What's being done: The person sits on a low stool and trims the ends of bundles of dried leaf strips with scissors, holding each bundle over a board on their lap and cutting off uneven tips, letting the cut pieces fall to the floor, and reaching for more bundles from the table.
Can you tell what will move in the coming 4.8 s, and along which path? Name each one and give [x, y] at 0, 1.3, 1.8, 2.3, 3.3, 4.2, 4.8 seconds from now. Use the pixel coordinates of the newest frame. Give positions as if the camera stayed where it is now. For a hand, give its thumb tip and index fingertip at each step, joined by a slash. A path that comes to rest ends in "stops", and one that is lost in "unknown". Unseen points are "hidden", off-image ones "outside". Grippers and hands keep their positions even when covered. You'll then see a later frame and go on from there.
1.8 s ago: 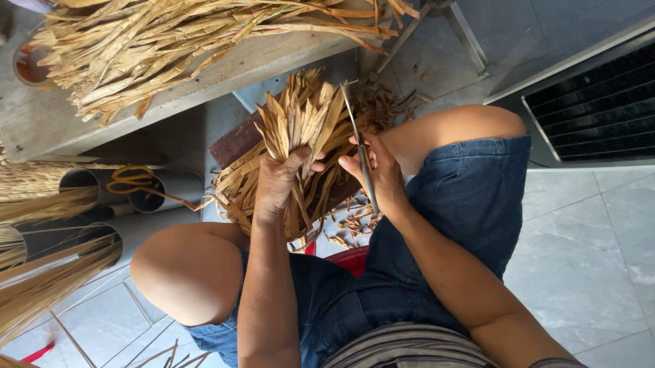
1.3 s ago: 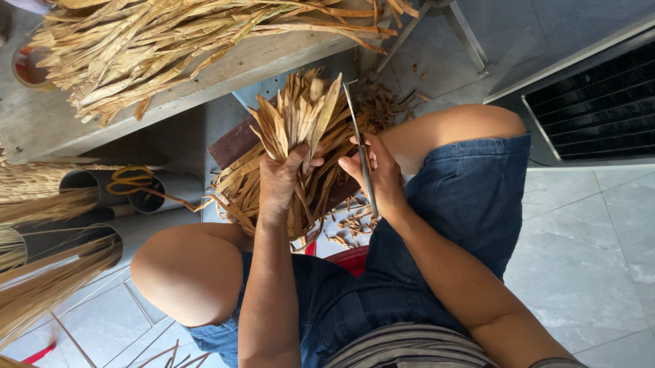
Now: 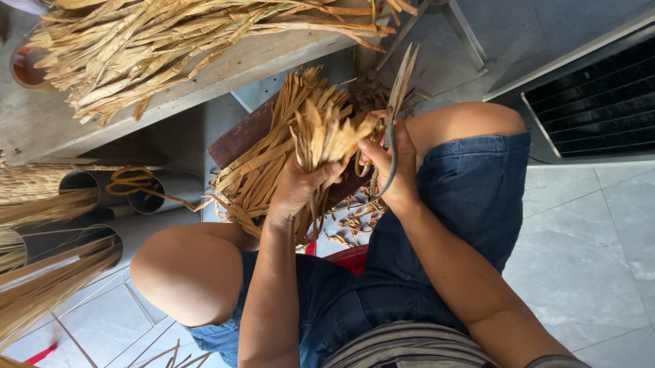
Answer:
large metal scissors: [390, 121] [347, 155] [361, 140] [292, 175] [295, 164] [288, 14] [319, 2]
thick bundle of dried leaf strips: [322, 148] [306, 143] [304, 141] [217, 167] outside outside outside
left hand: [336, 166]/[333, 149] [321, 152]/[317, 137] [320, 151]/[309, 133] [250, 168]/[254, 160] outside outside [65, 43]/[76, 45]
right hand: [362, 142]/[374, 115] [327, 170]/[336, 140] [344, 154]/[350, 133] [296, 187]/[281, 154] [299, 176]/[280, 142] [285, 19]/outside [320, 10]/outside

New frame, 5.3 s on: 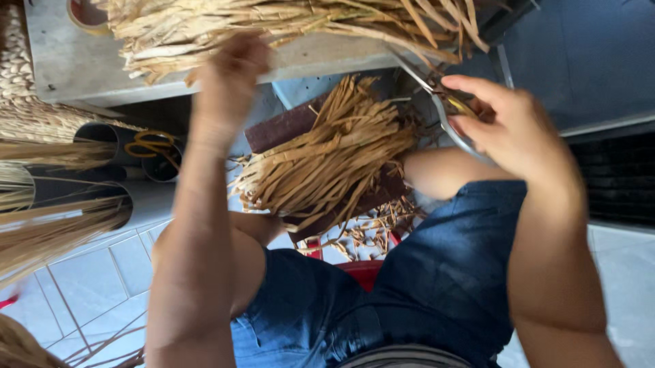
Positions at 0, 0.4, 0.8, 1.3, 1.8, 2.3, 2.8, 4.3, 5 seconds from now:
large metal scissors: [442, 102] [446, 130] [434, 132] [396, 153] [403, 155] [379, 162] [393, 163] [411, 152] [405, 159]
small bunch of dried leaf strips: hidden hidden [326, 110] [340, 99] [350, 112] [342, 112] [342, 122] [356, 118] [366, 126]
left hand: [262, 58]/[265, 40] [325, 124]/[325, 121] [328, 120]/[322, 117] [336, 111]/[348, 110] [337, 126]/[350, 133] [337, 126]/[349, 133] [348, 136]/[349, 140] [348, 141]/[349, 141] [366, 144]/[368, 140]
right hand: [456, 122]/[449, 86] [440, 151]/[446, 122] [427, 152]/[435, 122] [382, 178]/[401, 138] [392, 171]/[398, 138] [371, 192]/[387, 151] [380, 191]/[394, 148] [390, 178]/[410, 141] [380, 185]/[408, 142]

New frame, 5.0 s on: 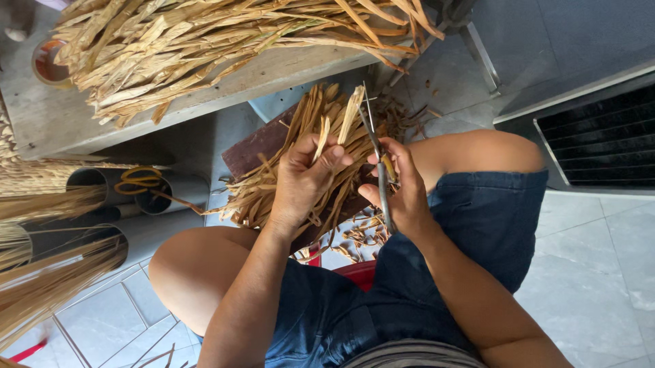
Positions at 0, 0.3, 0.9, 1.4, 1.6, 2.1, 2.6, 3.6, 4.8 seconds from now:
large metal scissors: [380, 158] [380, 159] [414, 146] [406, 144] [411, 145] [397, 150] [375, 163] [414, 144] [378, 161]
small bunch of dried leaf strips: [336, 133] [353, 145] [265, 110] [300, 133] [306, 133] [303, 124] [303, 129] [313, 125] [316, 127]
left hand: [338, 150]/[340, 146] [354, 162]/[359, 158] [267, 121]/[278, 125] [316, 136]/[308, 140] [320, 150]/[308, 142] [315, 134]/[316, 134] [316, 143]/[317, 140] [332, 144]/[320, 139] [327, 145]/[325, 136]
right hand: [360, 188]/[380, 141] [359, 185]/[383, 141] [390, 168]/[408, 136] [385, 167]/[398, 134] [391, 165]/[402, 133] [380, 170]/[387, 140] [362, 187]/[365, 152] [397, 157]/[400, 138] [360, 182]/[370, 148]

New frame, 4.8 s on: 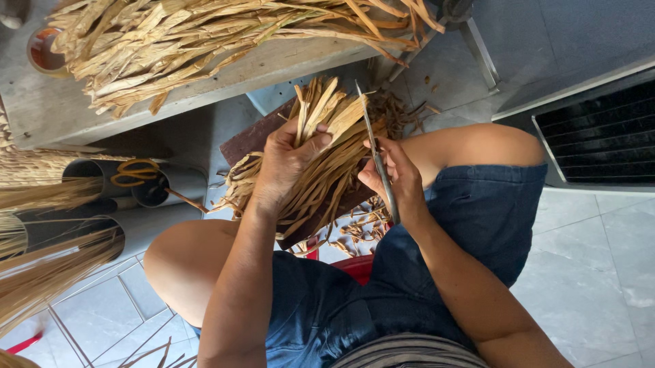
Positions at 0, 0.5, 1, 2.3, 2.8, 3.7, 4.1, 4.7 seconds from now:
large metal scissors: [377, 155] [377, 156] [392, 145] [381, 151] [375, 156] [370, 156] [371, 156] [365, 161]
small bunch of dried leaf strips: [315, 121] [307, 121] [287, 110] [300, 119] [313, 125] [330, 131] [324, 124] [318, 126]
left hand: [326, 139]/[324, 130] [314, 135]/[314, 126] [307, 121]/[287, 116] [310, 131]/[311, 123] [322, 140]/[320, 129] [337, 144]/[346, 150] [330, 138]/[338, 138] [338, 141]/[333, 132]
right hand: [358, 176]/[368, 142] [359, 178]/[367, 146] [373, 161]/[378, 140] [362, 173]/[371, 141] [359, 178]/[366, 145] [351, 179]/[371, 141] [348, 181]/[367, 142] [344, 181]/[368, 140]

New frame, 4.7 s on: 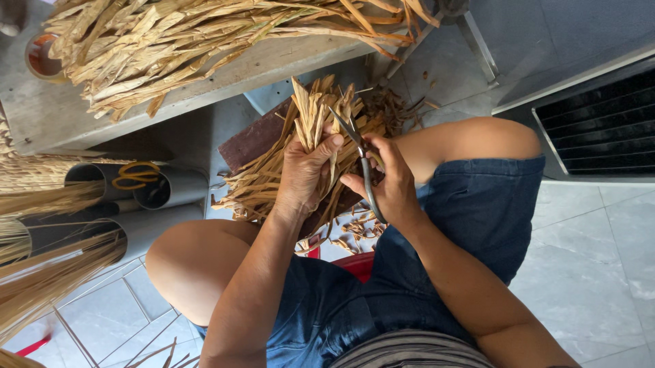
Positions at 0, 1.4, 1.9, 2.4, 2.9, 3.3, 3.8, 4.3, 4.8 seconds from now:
large metal scissors: [363, 158] [395, 142] [400, 140] [386, 146] [380, 146] [376, 151] [397, 139] [391, 141] [380, 144]
small bunch of dried leaf strips: [315, 125] [264, 108] [309, 120] [298, 115] [326, 129] [334, 130] [278, 108] [297, 118] [291, 116]
left hand: [336, 139]/[331, 130] [288, 112]/[283, 119] [328, 138]/[314, 126] [315, 129]/[315, 125] [340, 148]/[339, 140] [344, 149]/[345, 143] [301, 119]/[302, 113] [311, 129]/[293, 124] [309, 130]/[305, 120]
right hand: [343, 179]/[366, 137] [371, 156]/[387, 128] [378, 153]/[391, 128] [363, 159]/[377, 130] [359, 165]/[373, 134] [354, 167]/[369, 136] [378, 151]/[384, 132] [375, 155]/[377, 135] [360, 162]/[370, 133]

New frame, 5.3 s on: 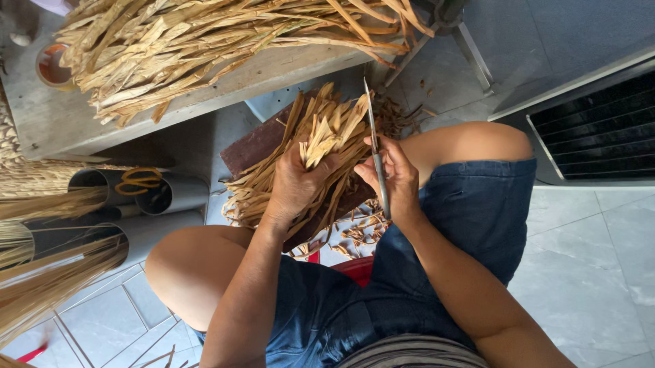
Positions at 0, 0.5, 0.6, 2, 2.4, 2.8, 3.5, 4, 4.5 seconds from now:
large metal scissors: [376, 151] [375, 153] [374, 153] [403, 146] [401, 144] [382, 149] [375, 154] [395, 146] [414, 144]
small bunch of dried leaf strips: [322, 141] [329, 142] [332, 142] [316, 124] [313, 122] [310, 130] [332, 141] [328, 136] [343, 139]
left hand: [333, 158]/[329, 147] [344, 161]/[340, 153] [343, 161]/[342, 150] [325, 133]/[313, 131] [321, 136]/[312, 131] [325, 150]/[323, 144] [343, 157]/[347, 151] [340, 151]/[340, 142] [347, 156]/[339, 149]
right hand: [355, 169]/[368, 137] [353, 170]/[370, 137] [351, 171]/[369, 137] [384, 158]/[390, 139] [381, 159]/[389, 137] [356, 167]/[374, 134] [351, 172]/[377, 134] [367, 163]/[382, 138] [390, 154]/[402, 131]

